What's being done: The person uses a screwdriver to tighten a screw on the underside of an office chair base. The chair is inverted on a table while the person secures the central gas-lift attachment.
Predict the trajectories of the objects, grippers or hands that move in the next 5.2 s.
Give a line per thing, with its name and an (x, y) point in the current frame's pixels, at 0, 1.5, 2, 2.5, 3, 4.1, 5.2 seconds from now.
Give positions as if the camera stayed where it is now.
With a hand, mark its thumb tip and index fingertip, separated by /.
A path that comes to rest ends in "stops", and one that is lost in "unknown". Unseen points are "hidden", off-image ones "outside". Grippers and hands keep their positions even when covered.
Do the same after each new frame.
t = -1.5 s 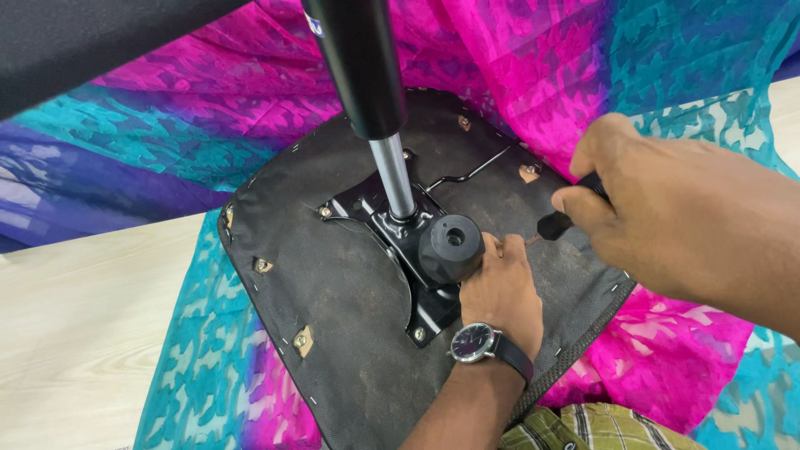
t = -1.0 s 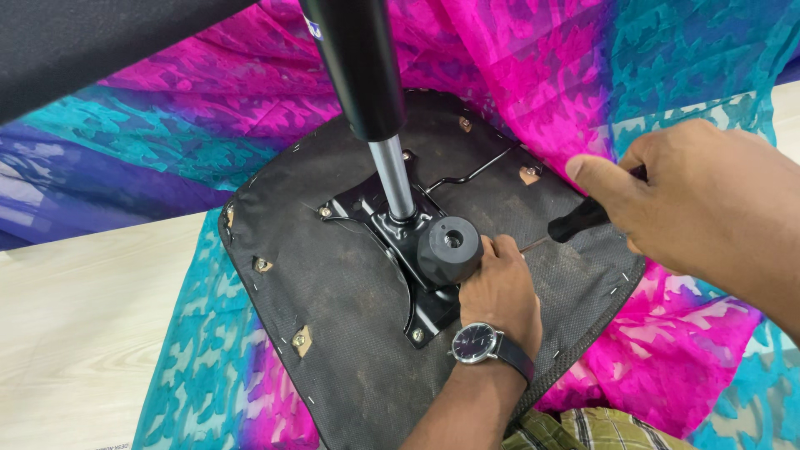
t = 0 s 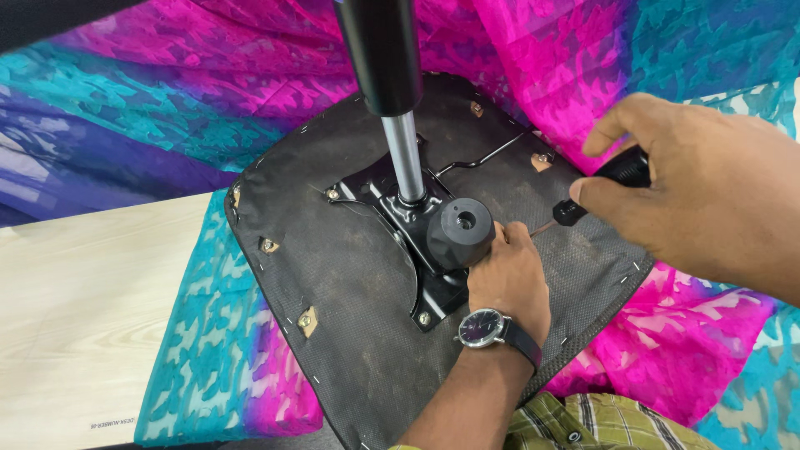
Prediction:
black-handled screwdriver: (575, 209) (551, 205) (568, 200) (565, 197) (572, 191) (601, 191) (566, 175)
left hand: (526, 271)/(517, 245) (514, 258)/(511, 241) (521, 263)/(521, 240) (528, 264)/(517, 240) (523, 261)/(512, 234) (592, 220)/(569, 177) (585, 229)/(545, 185)
right hand: (585, 196)/(616, 151) (540, 185)/(622, 189) (588, 199)/(572, 160) (549, 166)/(611, 157) (593, 187)/(595, 144) (599, 163)/(634, 174) (561, 164)/(625, 166)

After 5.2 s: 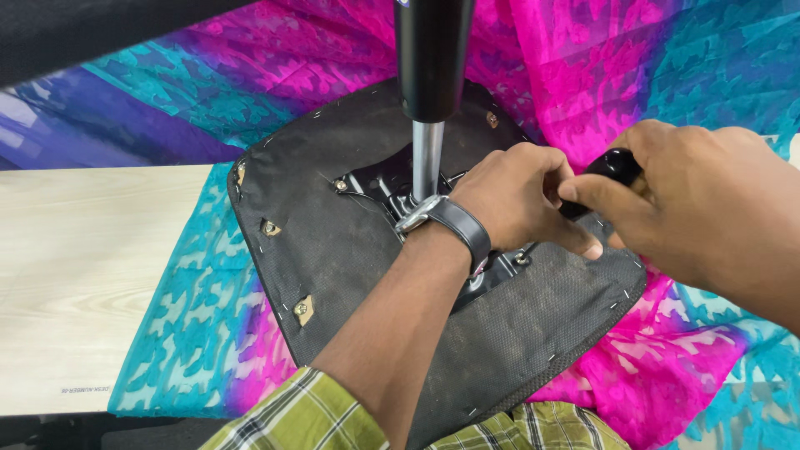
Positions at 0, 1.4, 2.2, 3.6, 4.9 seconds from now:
black-handled screwdriver: (576, 205) (582, 201) (581, 208) (591, 222) (579, 215)
left hand: (588, 258)/(555, 211) (574, 250)/(553, 219) (572, 260)/(561, 226) (575, 251)/(582, 215) (594, 270)/(566, 215)
right hand: (574, 194)/(631, 204) (610, 194)/(611, 168) (596, 212)/(615, 180) (608, 229)/(616, 158) (579, 183)/(649, 239)

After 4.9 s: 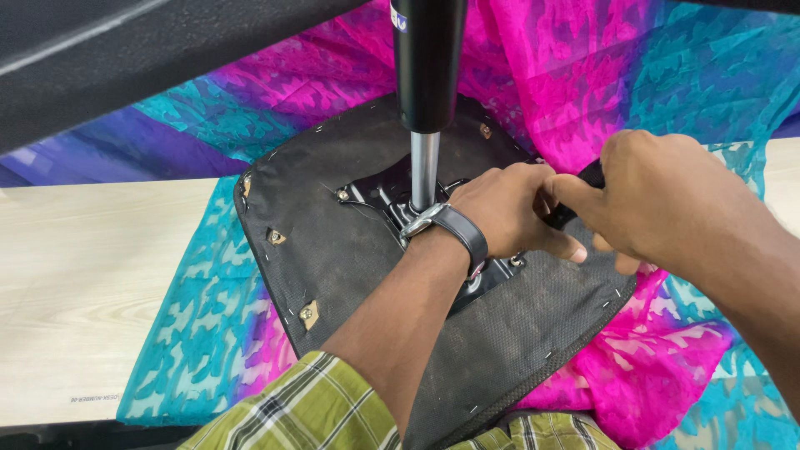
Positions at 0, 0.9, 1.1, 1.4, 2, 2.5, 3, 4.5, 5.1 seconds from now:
black-handled screwdriver: (562, 215) (571, 224) (579, 232) (571, 218) (572, 219) (574, 208) (571, 211) (574, 206) (566, 206)
left hand: (578, 266)/(551, 216) (577, 261)/(554, 223) (564, 262)/(562, 224) (558, 254)/(579, 232) (569, 254)/(557, 215) (578, 267)/(549, 223) (554, 249)/(564, 210) (571, 255)/(555, 223) (554, 259)/(567, 225)
right hand: (561, 185)/(626, 236) (570, 213)/(648, 252) (572, 204)/(662, 266) (582, 232)/(591, 202) (561, 195)/(641, 225) (577, 211)/(622, 206) (578, 226)/(624, 156) (570, 212)/(632, 246) (574, 221)/(624, 209)

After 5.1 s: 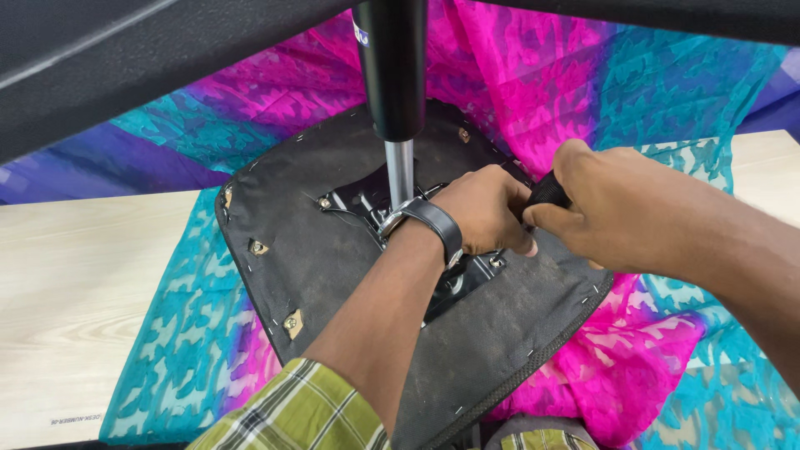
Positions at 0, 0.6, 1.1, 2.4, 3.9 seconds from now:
black-handled screwdriver: (538, 205) (538, 209) (532, 207) (535, 206) (517, 189)
left hand: (527, 257)/(541, 223) (540, 245)/(536, 222) (527, 248)/(540, 221) (530, 253)/(527, 228) (539, 230)/(521, 201)
right hand: (545, 219)/(592, 206) (540, 205)/(601, 239) (542, 223)/(568, 196) (530, 220)/(564, 195) (518, 180)/(572, 223)

